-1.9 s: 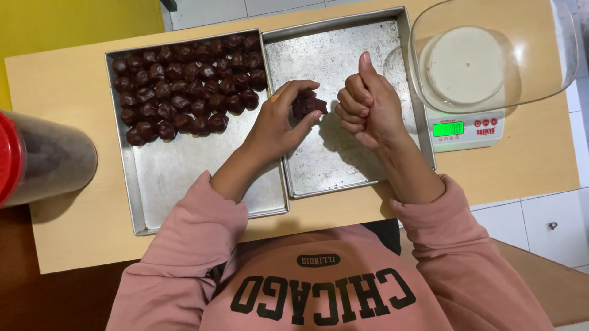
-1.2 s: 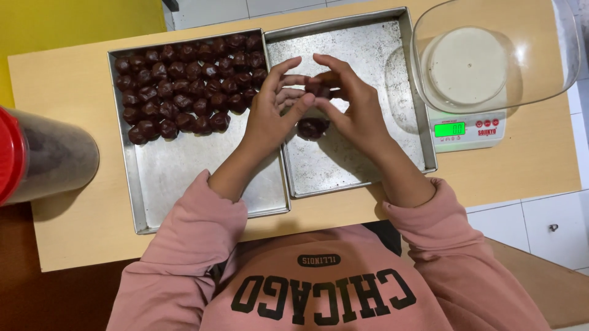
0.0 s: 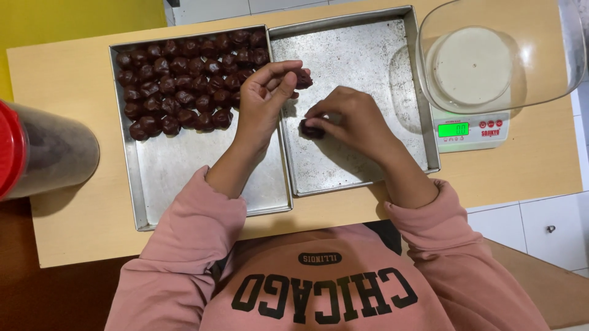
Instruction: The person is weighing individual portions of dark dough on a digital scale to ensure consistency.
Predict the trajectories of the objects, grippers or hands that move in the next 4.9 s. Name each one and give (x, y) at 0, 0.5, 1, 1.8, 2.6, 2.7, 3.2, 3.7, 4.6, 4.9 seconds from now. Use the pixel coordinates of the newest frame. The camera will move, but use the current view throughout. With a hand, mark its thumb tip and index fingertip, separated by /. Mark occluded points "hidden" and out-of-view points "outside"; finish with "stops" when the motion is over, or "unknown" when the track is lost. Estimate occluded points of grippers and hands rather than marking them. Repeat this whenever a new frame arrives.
dark dough ball: (299, 79) (307, 87) (315, 94) hidden (487, 57) (487, 57) (487, 57) (485, 54) (243, 120) (242, 119)
dark dough lump: (312, 129) (316, 129) (316, 129) (317, 128) (311, 93) (312, 94) (309, 91) (324, 126) (324, 127) (323, 120)
left hand: (296, 76)/(300, 66) (311, 91)/(315, 58) (308, 93)/(310, 57) (322, 145)/(331, 120) (320, 103)/(323, 79) (321, 104)/(323, 81) (320, 101)/(317, 70) (326, 145)/(341, 108) (238, 118)/(250, 109) (281, 124)/(281, 93)
right hand: (307, 124)/(306, 119) (318, 93)/(313, 89) (311, 96)/(313, 81) (436, 31)/outside (335, 78)/(335, 59) (333, 80)/(331, 63) (331, 84)/(324, 74) (472, 63)/(480, 40) (323, 96)/(321, 80) (311, 128)/(307, 109)

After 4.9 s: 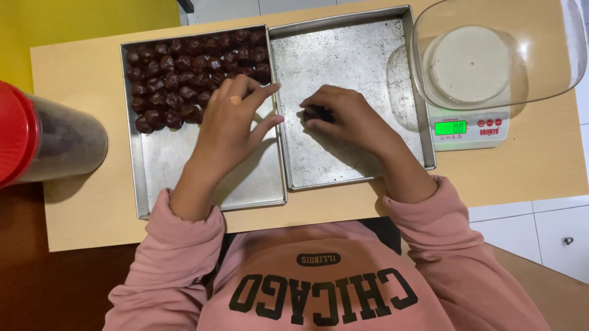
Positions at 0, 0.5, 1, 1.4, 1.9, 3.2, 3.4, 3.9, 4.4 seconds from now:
dark dough lump: (318, 115) (352, 86) (350, 88) (371, 82) (315, 79) (314, 89) (315, 88) (316, 91) (317, 95)
dark dough ball: hidden hidden hidden hidden hidden (507, 36) (481, 48) stops
left hand: (277, 119)/(277, 88) (303, 88)/(314, 71) (304, 88)/(319, 76) (298, 85)/(313, 68) (311, 85)/(321, 68) (310, 84)/(319, 78) (312, 86)/(320, 79) (316, 91)/(315, 68) (322, 98)/(322, 80)
right hand: (306, 123)/(302, 104) (349, 62)/(339, 66) (364, 49)/(345, 86) (368, 45)/(367, 77) (308, 93)/(310, 58) (507, 37)/(512, 13) (481, 20)/outside (320, 90)/(307, 83) (326, 84)/(319, 87)

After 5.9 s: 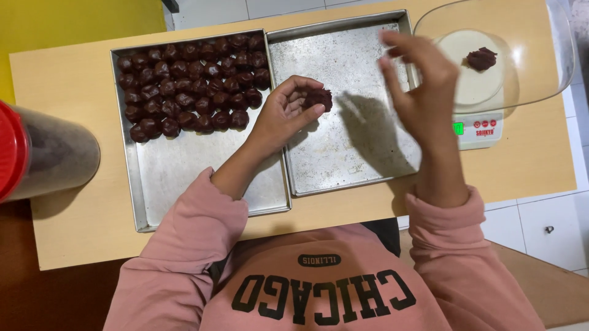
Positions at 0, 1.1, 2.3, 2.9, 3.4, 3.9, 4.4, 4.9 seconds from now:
dark dough lump: (318, 99) (322, 106) (316, 117) (317, 118) (317, 116) (318, 117) (318, 112) (313, 98)
dark dough ball: (480, 60) (480, 60) (393, 61) (369, 95) (344, 80) (386, 66) (477, 60) (477, 60)
left hand: (325, 109)/(321, 89) (324, 111)/(323, 90) (319, 125)/(324, 112) (319, 126)/(323, 112) (319, 125)/(322, 112) (320, 125)/(326, 111) (323, 123)/(324, 103) (315, 103)/(308, 77)
right hand: (380, 56)/(383, 37) (329, 96)/(326, 94) (394, 48)/(383, 55) (371, 50)/(365, 88) (343, 80)/(341, 55) (404, 48)/(378, 64) (420, 38)/(423, 28) (315, 108)/(311, 94)

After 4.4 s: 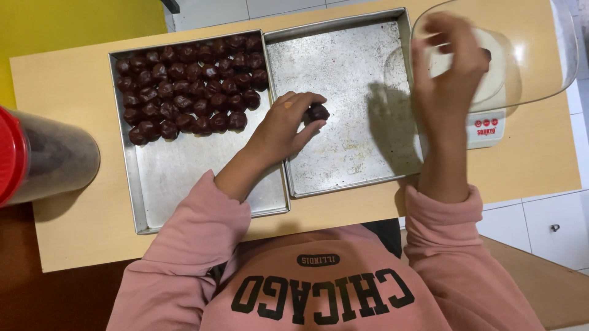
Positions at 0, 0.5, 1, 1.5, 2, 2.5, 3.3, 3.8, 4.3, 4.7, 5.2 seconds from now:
dark dough lump: (317, 113) (311, 99) (312, 100) (314, 103) (315, 115) (312, 119) stops
dark dough ball: (484, 57) (484, 57) (484, 57) (484, 57) (484, 57) (460, 37) (361, 75) (311, 95) (297, 86) (310, 96) (318, 99)
left hand: (322, 124)/(323, 103) (313, 104)/(306, 77) (315, 101)/(313, 83) (317, 101)/(320, 84) (316, 124)/(325, 110) (326, 122)/(328, 97) (319, 106)/(315, 75) (309, 94)/(316, 79) (299, 89)/(302, 72) (314, 97)/(313, 81) (309, 100)/(321, 90)
right hand: (421, 37)/(423, 26) (314, 109)/(309, 95) (318, 104)/(312, 97) (334, 91)/(334, 82) (499, 39)/(499, 41) (479, 41)/(456, 18) (318, 105)/(308, 91) (323, 93)/(321, 86) (313, 119)/(310, 111) (315, 105)/(314, 93) (312, 102)/(313, 79)

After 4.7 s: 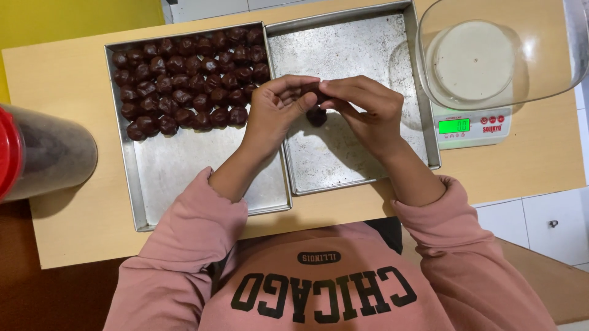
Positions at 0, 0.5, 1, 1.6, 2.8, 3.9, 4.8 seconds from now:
dark dough lump: (317, 116) (317, 116) (317, 113) (320, 115) (316, 99) (320, 102) (321, 111)
dark dough ball: (315, 90) (322, 93) (509, 20) (478, 56) stops
left hand: (319, 91)/(317, 74) (313, 94)/(325, 84) (326, 112)/(334, 88) (322, 128)/(325, 105) (327, 103)/(317, 64) (328, 114)/(325, 98) (329, 121)/(325, 108)
right hand: (319, 99)/(319, 87) (316, 96)/(319, 72) (500, 34)/(516, 4) (336, 74)/(349, 42) (332, 89)/(324, 64) (508, 43)/(495, 30) (328, 102)/(321, 98)

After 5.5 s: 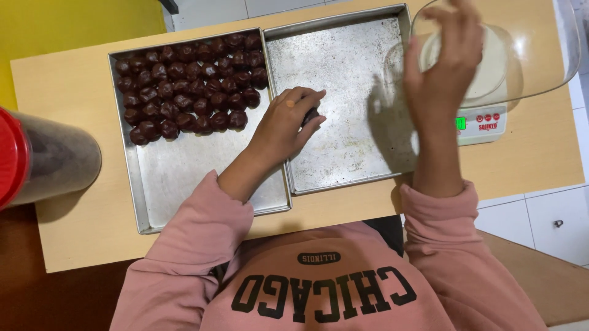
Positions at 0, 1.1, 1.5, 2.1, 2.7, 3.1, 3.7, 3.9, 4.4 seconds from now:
dark dough lump: (311, 116) (310, 116) (310, 116) (310, 116) (310, 116) (310, 116) (312, 121) (312, 118) (310, 97)
dark dough ball: hidden hidden (359, 76) (353, 84) (363, 85) (402, 76) (480, 58) stops
left hand: (322, 118)/(325, 93) (322, 109)/(323, 91) (321, 108)/(322, 89) (323, 110)/(326, 93) (323, 111)/(326, 94) (324, 111)/(327, 96) (323, 135)/(323, 111) (319, 130)/(316, 116) (322, 106)/(319, 78)
right hand: (417, 38)/(424, 18) (365, 57)/(379, 100) (367, 59)/(344, 59) (352, 80)/(347, 59) (361, 73)/(359, 57) (435, 33)/(419, 87) (415, 30)/(418, 26) (332, 85)/(328, 71) (330, 94)/(327, 77)

